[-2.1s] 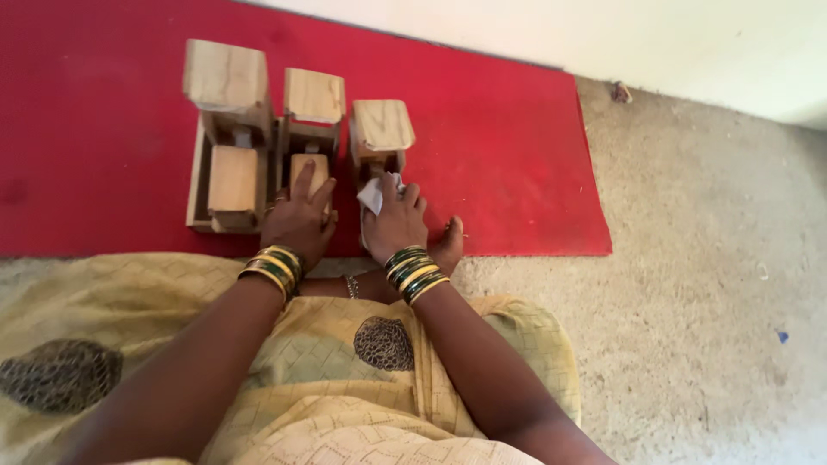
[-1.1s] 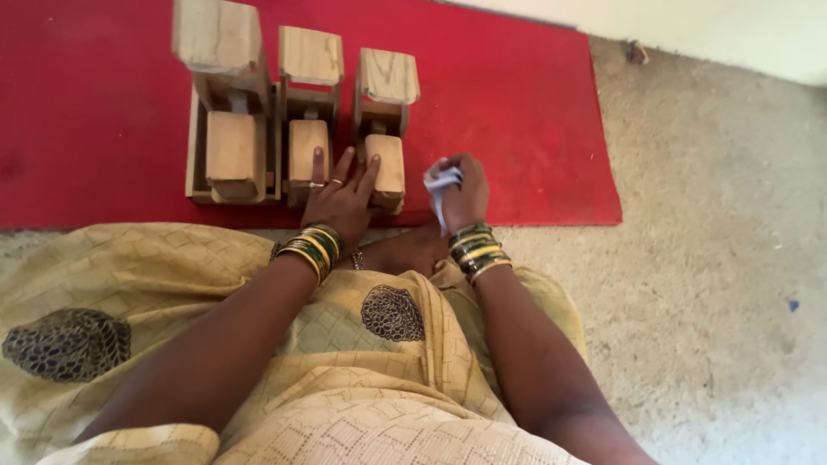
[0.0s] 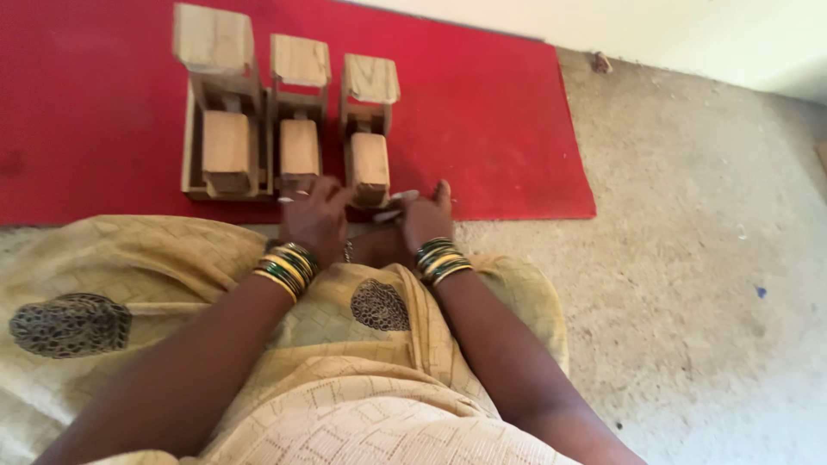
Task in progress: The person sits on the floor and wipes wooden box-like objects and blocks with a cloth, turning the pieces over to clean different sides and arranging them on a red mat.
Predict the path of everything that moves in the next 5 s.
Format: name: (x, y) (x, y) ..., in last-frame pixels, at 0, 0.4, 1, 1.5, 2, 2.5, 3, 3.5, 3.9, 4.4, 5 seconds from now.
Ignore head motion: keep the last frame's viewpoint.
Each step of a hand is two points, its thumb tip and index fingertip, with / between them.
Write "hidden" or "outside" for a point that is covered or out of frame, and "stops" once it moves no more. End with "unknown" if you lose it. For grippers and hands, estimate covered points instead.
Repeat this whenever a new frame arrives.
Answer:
small white cloth: (395, 205) (353, 222) (346, 215) (340, 209) (379, 154) (386, 144) (364, 120) (365, 120) (370, 123) (364, 120) (381, 121)
left hand: (341, 224)/(350, 191) (350, 220)/(350, 199) (353, 110)/(353, 123) (340, 211)/(333, 200) (336, 192)/(346, 191) (362, 214)/(350, 189) (350, 194)/(359, 191) (358, 196)/(361, 193) stops
right hand: (404, 192)/(396, 202) (387, 208)/(387, 203) (388, 183)/(387, 172) (388, 193)/(396, 175) (377, 189)/(382, 159) (400, 153)/(399, 149) (361, 139)/(365, 112) (351, 138)/(366, 126) (355, 136)/(381, 117) (353, 125)/(369, 109) (350, 143)/(361, 138)

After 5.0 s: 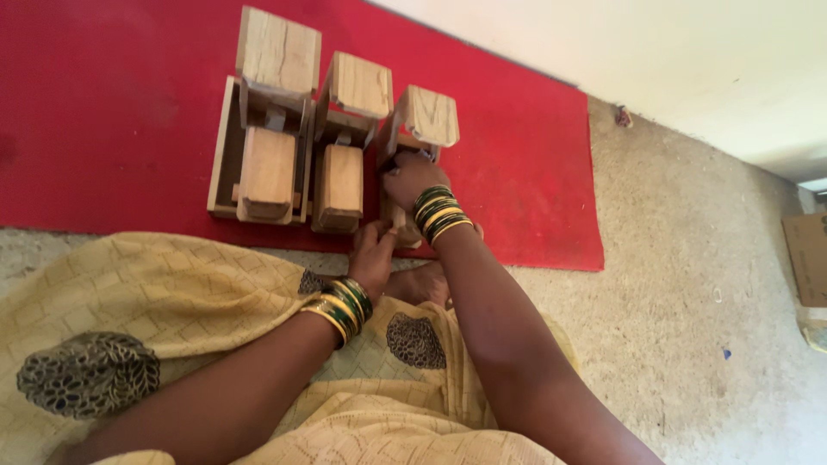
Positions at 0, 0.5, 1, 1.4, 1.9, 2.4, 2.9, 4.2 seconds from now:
small white cloth: (421, 155) (402, 159) (406, 153) (404, 156) (392, 170) (381, 182) (391, 169) (432, 152)
left hand: (392, 227)/(387, 221) (396, 228)/(392, 223) (395, 230)/(389, 223) (397, 230)/(390, 221) (395, 232)/(388, 222) (399, 231)/(390, 222) (410, 242)/(388, 218) (400, 240)/(391, 222)
right hand: (387, 173)/(396, 166) (409, 164)/(404, 145) (394, 165)/(399, 168) (399, 160)/(401, 144) (386, 171)/(397, 151) (391, 163)/(397, 171) (393, 163)/(403, 173) (383, 165)/(401, 127)

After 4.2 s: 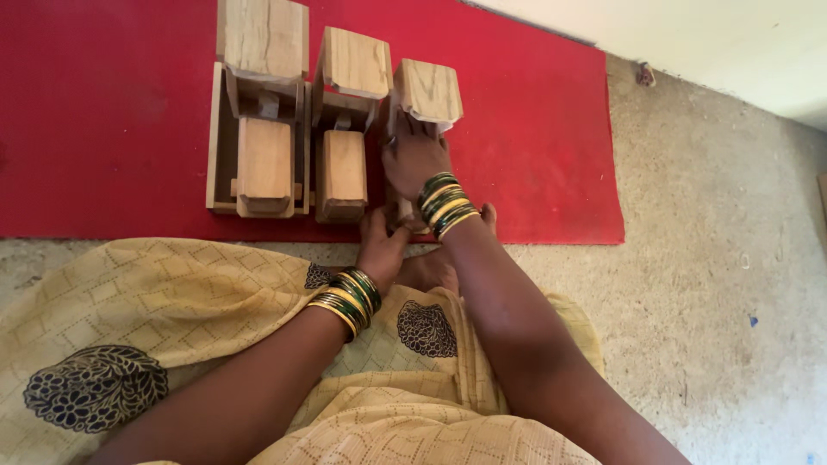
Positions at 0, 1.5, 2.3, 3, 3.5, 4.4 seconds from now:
small white cloth: (438, 128) (398, 151) (418, 144) (432, 224) (464, 180) (409, 143)
left hand: (409, 223)/(398, 204) (415, 223)/(397, 202) (415, 212)/(400, 190) (388, 194)/(402, 187) (386, 191)/(387, 188) (385, 197)/(394, 192)
right hand: (386, 145)/(403, 102) (386, 159)/(392, 159) (444, 158)/(439, 153) (446, 213)/(443, 204) (387, 183)/(390, 160) (421, 157)/(420, 151)

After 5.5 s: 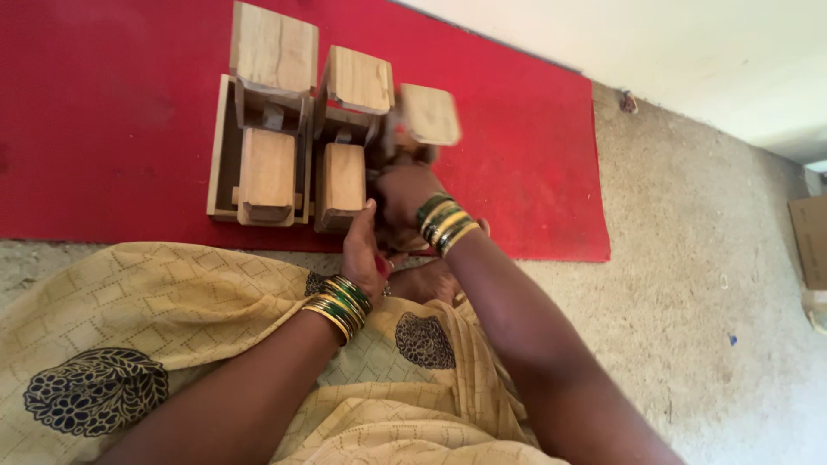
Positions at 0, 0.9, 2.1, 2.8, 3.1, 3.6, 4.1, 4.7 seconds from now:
smallest wooden toy vehicle with canopy: (412, 160) (435, 168) (426, 167) stops
small white cloth: (377, 181) (419, 190) (407, 239) (444, 231) (417, 285) (407, 249) (400, 228) (416, 165)
left hand: (367, 204)/(380, 201) (381, 209)/(395, 203) (375, 207)/(401, 208) (378, 215)/(387, 210) (378, 211)/(395, 213) (380, 210)/(407, 218) (382, 219)/(392, 214) (403, 236)/(395, 224)
right hand: (387, 206)/(386, 193) (461, 182)/(455, 165) (433, 223)/(422, 221) (444, 229)/(445, 195) (440, 272)/(435, 252) (431, 248)/(421, 208) (408, 268)/(398, 247) (421, 174)/(425, 144)

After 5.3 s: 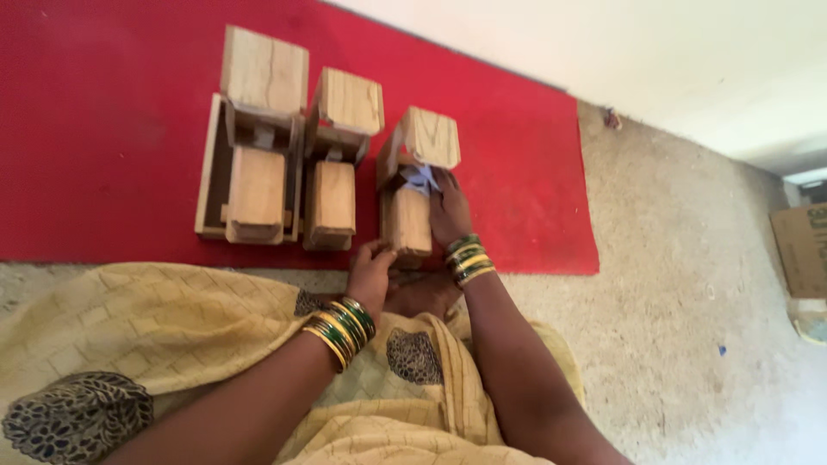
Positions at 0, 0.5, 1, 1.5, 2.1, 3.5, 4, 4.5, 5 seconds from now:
smallest wooden toy vehicle with canopy: (415, 183) (415, 184) (411, 184) (414, 185) (414, 185) (393, 184) (402, 211) (407, 211) (395, 215)
small white cloth: (423, 178) (435, 181) (421, 125) (434, 195) (447, 249) (398, 265) (437, 227) (402, 262) (383, 272)
left hand: (394, 250)/(392, 240) (395, 251)/(392, 239) (394, 252)/(392, 240) (402, 248)/(399, 237) (403, 255)/(386, 230) (389, 222)/(364, 215) (356, 229)/(373, 237) (361, 229)/(372, 241) (338, 223)/(352, 244)
right hand: (437, 187)/(433, 162) (437, 187)/(439, 172) (406, 150)/(414, 112) (447, 209)/(440, 178) (457, 254)/(453, 229) (405, 268)/(400, 250) (455, 230)/(449, 214) (410, 272)/(407, 257) (394, 282)/(390, 276)

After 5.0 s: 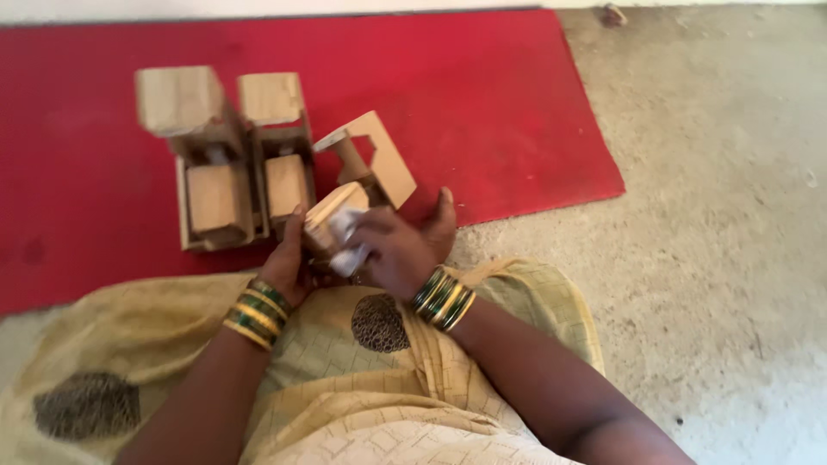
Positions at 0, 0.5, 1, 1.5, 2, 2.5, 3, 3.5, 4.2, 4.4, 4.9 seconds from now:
smallest wooden toy vehicle with canopy: (358, 186) (362, 194) (369, 197) (365, 196) (364, 191) (376, 200) (372, 184) (372, 176) (372, 185) stops
small white cloth: (346, 242) (400, 166) (405, 137) (409, 197) (397, 158) (427, 167) (424, 163) (410, 175) (414, 140) (363, 144) (394, 151)
left hand: (300, 207)/(332, 225) (315, 210)/(335, 227) (327, 214)/(341, 233) (315, 208)/(338, 231) (311, 205)/(336, 226) (341, 221)/(349, 246) (361, 237)/(333, 218) (375, 262)/(318, 199) (371, 257)/(336, 226) (373, 260)/(341, 229) (373, 256)/(347, 227)
right hand: (360, 249)/(353, 243) (408, 179)/(406, 163) (413, 151)/(407, 133) (408, 200)/(412, 193) (422, 164)/(408, 148) (423, 176)/(417, 166) (415, 171)/(407, 159) (404, 189)/(403, 163) (437, 157)/(426, 137) (382, 173)/(356, 136) (403, 171)/(394, 162)

